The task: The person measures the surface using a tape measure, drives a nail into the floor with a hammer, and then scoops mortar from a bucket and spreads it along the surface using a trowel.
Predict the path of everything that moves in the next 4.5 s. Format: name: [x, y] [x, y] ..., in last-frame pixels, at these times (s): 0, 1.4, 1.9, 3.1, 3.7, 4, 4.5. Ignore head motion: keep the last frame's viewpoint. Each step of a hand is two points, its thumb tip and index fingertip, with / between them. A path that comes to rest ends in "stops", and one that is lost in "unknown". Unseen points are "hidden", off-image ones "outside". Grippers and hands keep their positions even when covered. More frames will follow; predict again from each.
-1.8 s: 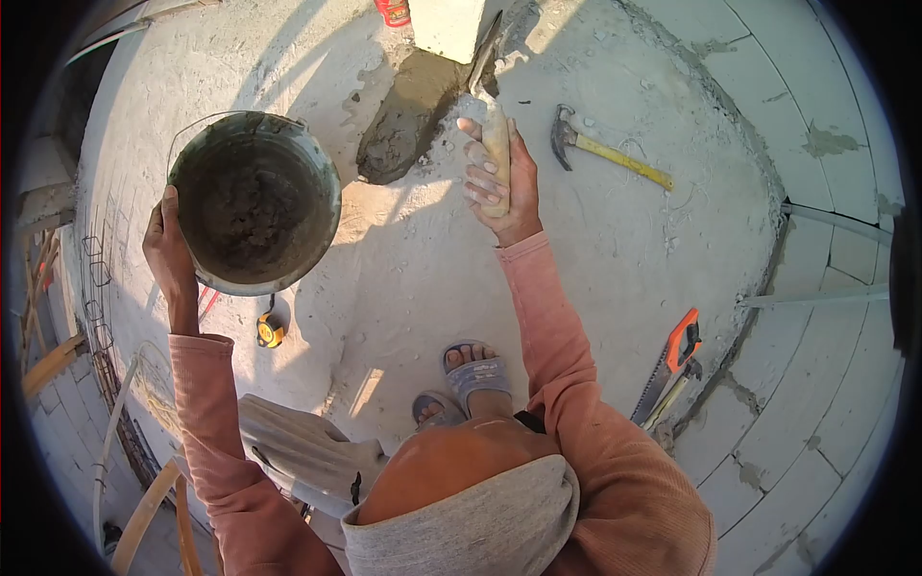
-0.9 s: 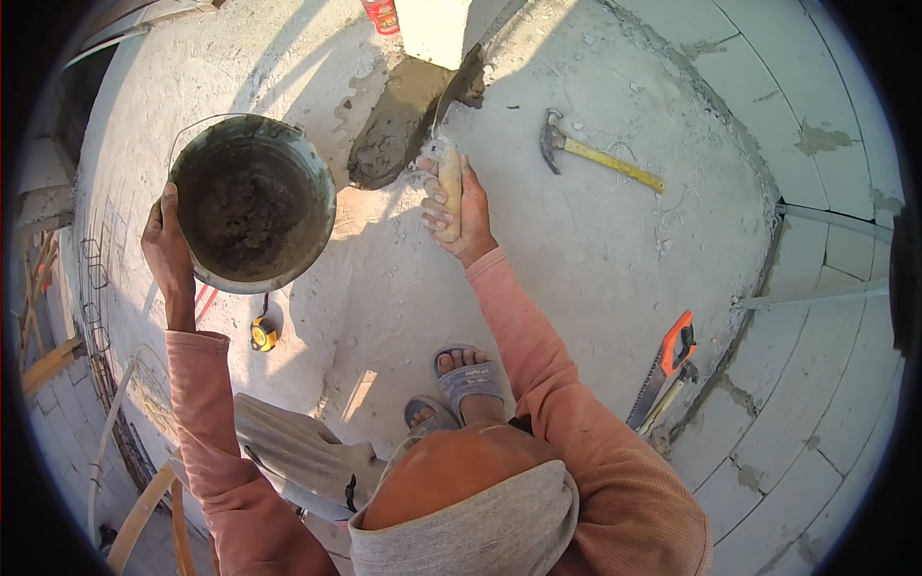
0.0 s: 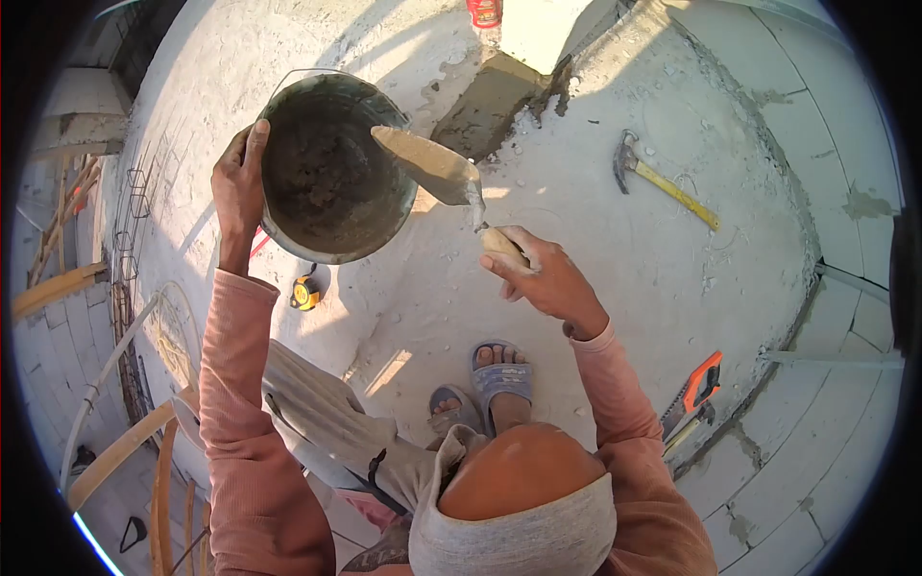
wooden-handled trowel: [452, 184] [720, 178] [606, 121] [541, 189] [370, 194] [356, 225] [588, 165]
left hand: [263, 122]/[264, 127] [263, 118]/[265, 121] [249, 127]/[255, 133] [261, 111]/[260, 120] [282, 120]/[280, 122] [284, 119]/[280, 124] [279, 113]/[280, 119]
right hand: [486, 254]/[491, 244] [675, 174]/[669, 167] [633, 157]/[598, 144] [580, 233]/[537, 249] [398, 224]/[434, 213] [396, 244]/[435, 262] [601, 229]/[572, 207]

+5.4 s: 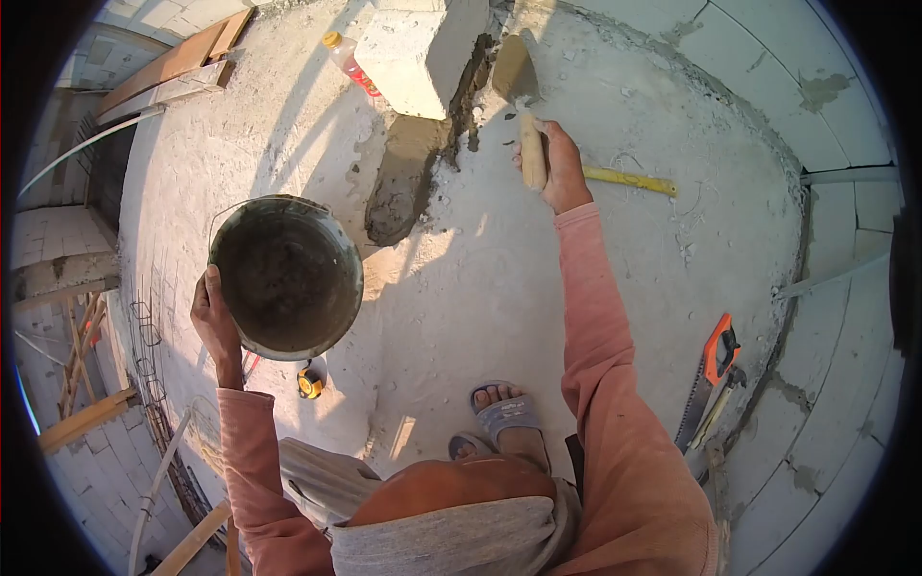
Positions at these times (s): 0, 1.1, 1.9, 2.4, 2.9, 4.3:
wooden-handled trowel: [520, 94] [475, 117] [516, 162] [554, 141] [525, 110] [499, 109]
right hand: [541, 117]/[524, 113] [499, 123]/[476, 139] [531, 187]/[523, 198] [553, 165]/[556, 180] [517, 134]/[523, 144] [519, 140]/[497, 146]

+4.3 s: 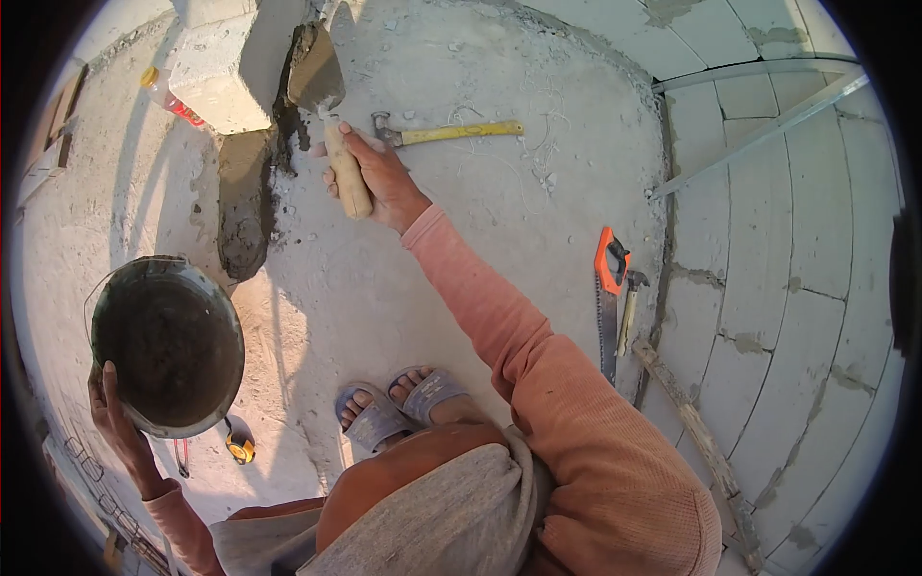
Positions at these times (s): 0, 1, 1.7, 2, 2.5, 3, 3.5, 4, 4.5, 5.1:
green mortar bucket: [167, 347] [523, 62] [551, 56] [546, 55] [478, 53] [468, 56] [466, 57] [460, 60] [458, 60] [453, 61]
wooden-handled trowel: [321, 98] [588, 71] [534, 82] [572, 84] [655, 143] [672, 105] [666, 86] [665, 85] [667, 82] [676, 83]
left hand: [100, 367]/[105, 352] [508, 7]/[482, 0] [562, 7]/[531, 2] outside outside outside outside outside outside outside
right hand: [347, 124]/[326, 137] [636, 120]/[633, 99] [568, 91]/[563, 85] [615, 109]/[593, 106] [693, 149]/[680, 150] [686, 112]/[691, 126] [684, 102]/[682, 100] [695, 101]/[691, 99] [685, 89]/[683, 86] [694, 99]/[694, 94]

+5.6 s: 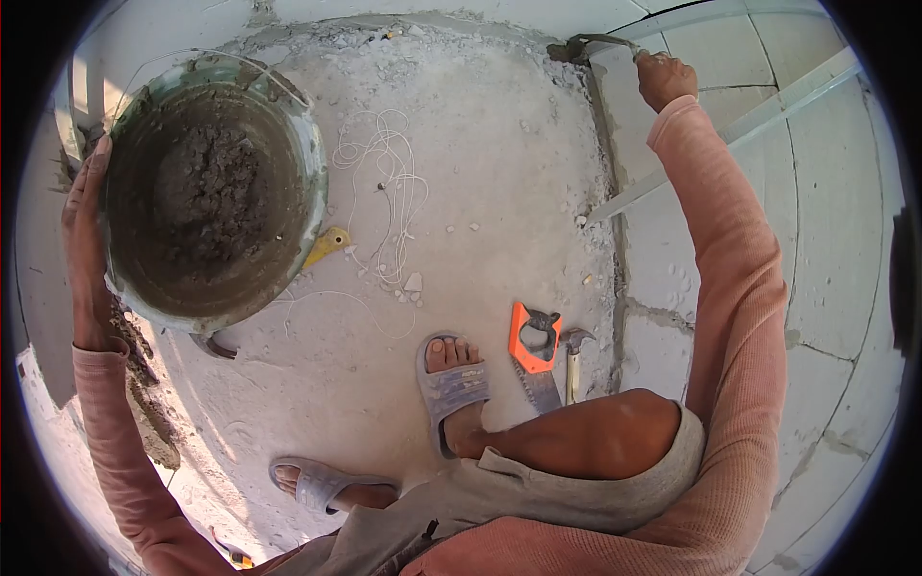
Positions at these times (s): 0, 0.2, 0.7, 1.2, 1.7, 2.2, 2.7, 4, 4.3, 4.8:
green mortar bucket: [215, 194] [211, 191] [211, 192] [206, 192] [199, 174] [202, 149] [106, 255] [165, 555] hidden hidden
wooden-handled trowel: [609, 40] [615, 59] [598, 53] [609, 86] [523, 169] [508, 308] [532, 351] [156, 398] [177, 432] [140, 395]
left hand: [97, 155]/[101, 142] [95, 155]/[101, 138] [93, 158]/[101, 140] [93, 153]/[106, 135] [120, 127]/[136, 121] [100, 135]/[117, 104] [46, 368]/[37, 308] unknown
right hand: [652, 68]/[646, 67] [644, 86]/[645, 79] [625, 76]/[626, 66] [620, 116]/[630, 117] [511, 230]/[516, 217] [470, 394]/[483, 350] [490, 419]/[491, 374] [213, 461]/[221, 440] [237, 480]/[227, 461] [205, 448]/[199, 425]

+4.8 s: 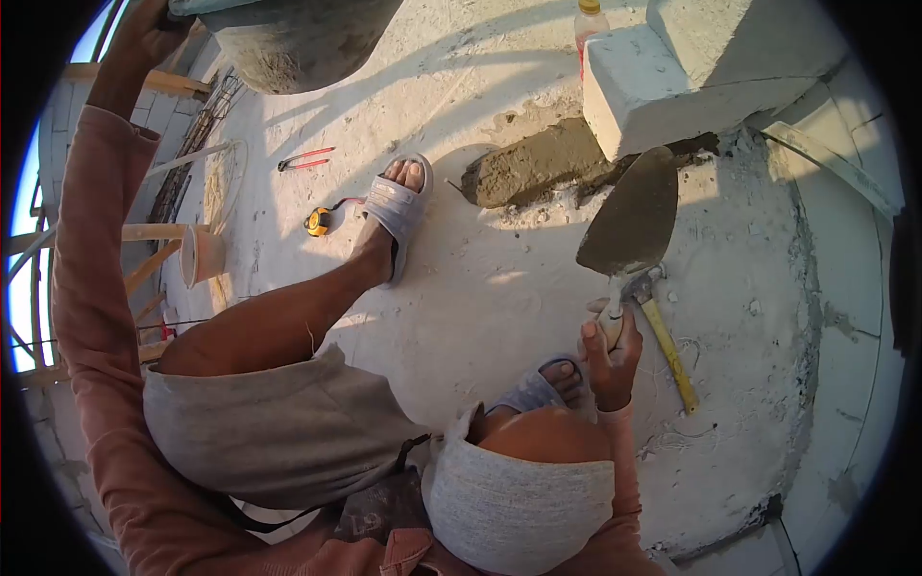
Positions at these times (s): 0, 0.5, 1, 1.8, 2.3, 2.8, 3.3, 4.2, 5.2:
green mortar bucket: [295, 29] outside outside outside outside outside [425, 9] outside [434, 27]
wooden-handled trowel: [625, 242] [641, 209] [566, 149] [546, 164] [540, 171] [519, 179] [507, 21] [433, 20] [510, 219]
plastic bottle with red label and yellow cap: [589, 32] [589, 32] [589, 32] outside outside outside outside outside hidden
tangled white string: hidden [665, 18] [665, 18] [665, 18] [679, 28] outside outside outside hidden
left hand: outside outside outside outside [673, 65]/[692, 54] outside outside/[374, 6] outside outside
right hand: [581, 326]/[592, 311] [646, 295]/[638, 307] [508, 180]/[542, 221] [484, 188]/[490, 232] [475, 194]/[481, 235] [462, 204]/[474, 238] [486, 51]/[520, 36] [437, 35]/[455, 37] [490, 273]/[513, 248]

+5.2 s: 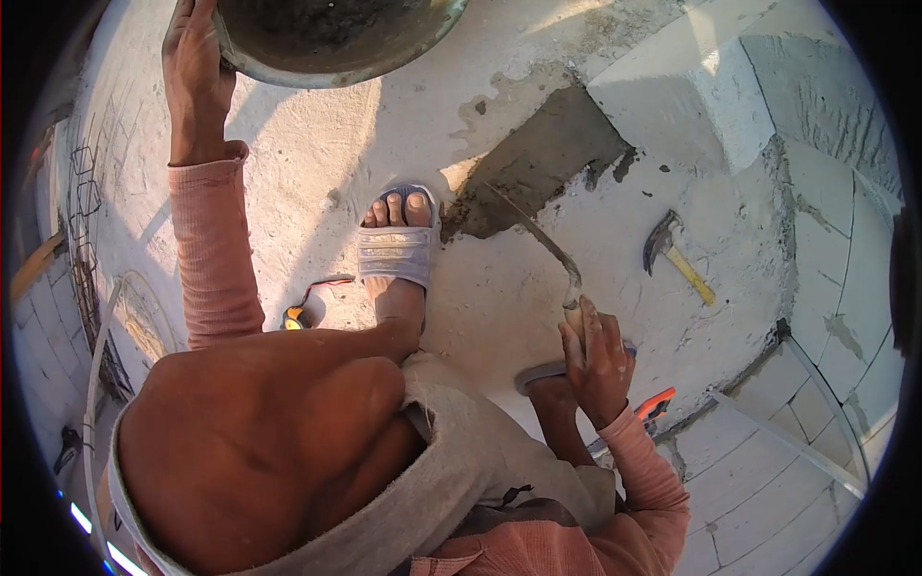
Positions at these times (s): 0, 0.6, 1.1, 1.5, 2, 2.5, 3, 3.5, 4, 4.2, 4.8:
green mortar bucket: [334, 26] [334, 25] [337, 22] [335, 15] [320, 7] outside outside outside outside outside outside
wooden-handled trowel: [559, 259] [523, 236] [585, 185] [543, 200] [616, 145] [570, 192] [556, 226] [615, 182] [542, 237] [537, 247] [601, 188]
left hand: outside outside [240, 8]/outside outside outside outside outside outside outside stops
right hand: [570, 328]/[586, 299] [561, 289]/[569, 273] [619, 241]/[604, 245] [615, 279]/[612, 244] [700, 236]/[684, 190] [631, 296]/[621, 242] [579, 303]/[582, 279] [629, 251]/[629, 242] [576, 292]/[567, 299] [569, 301]/[563, 300] [625, 249]/[632, 231]

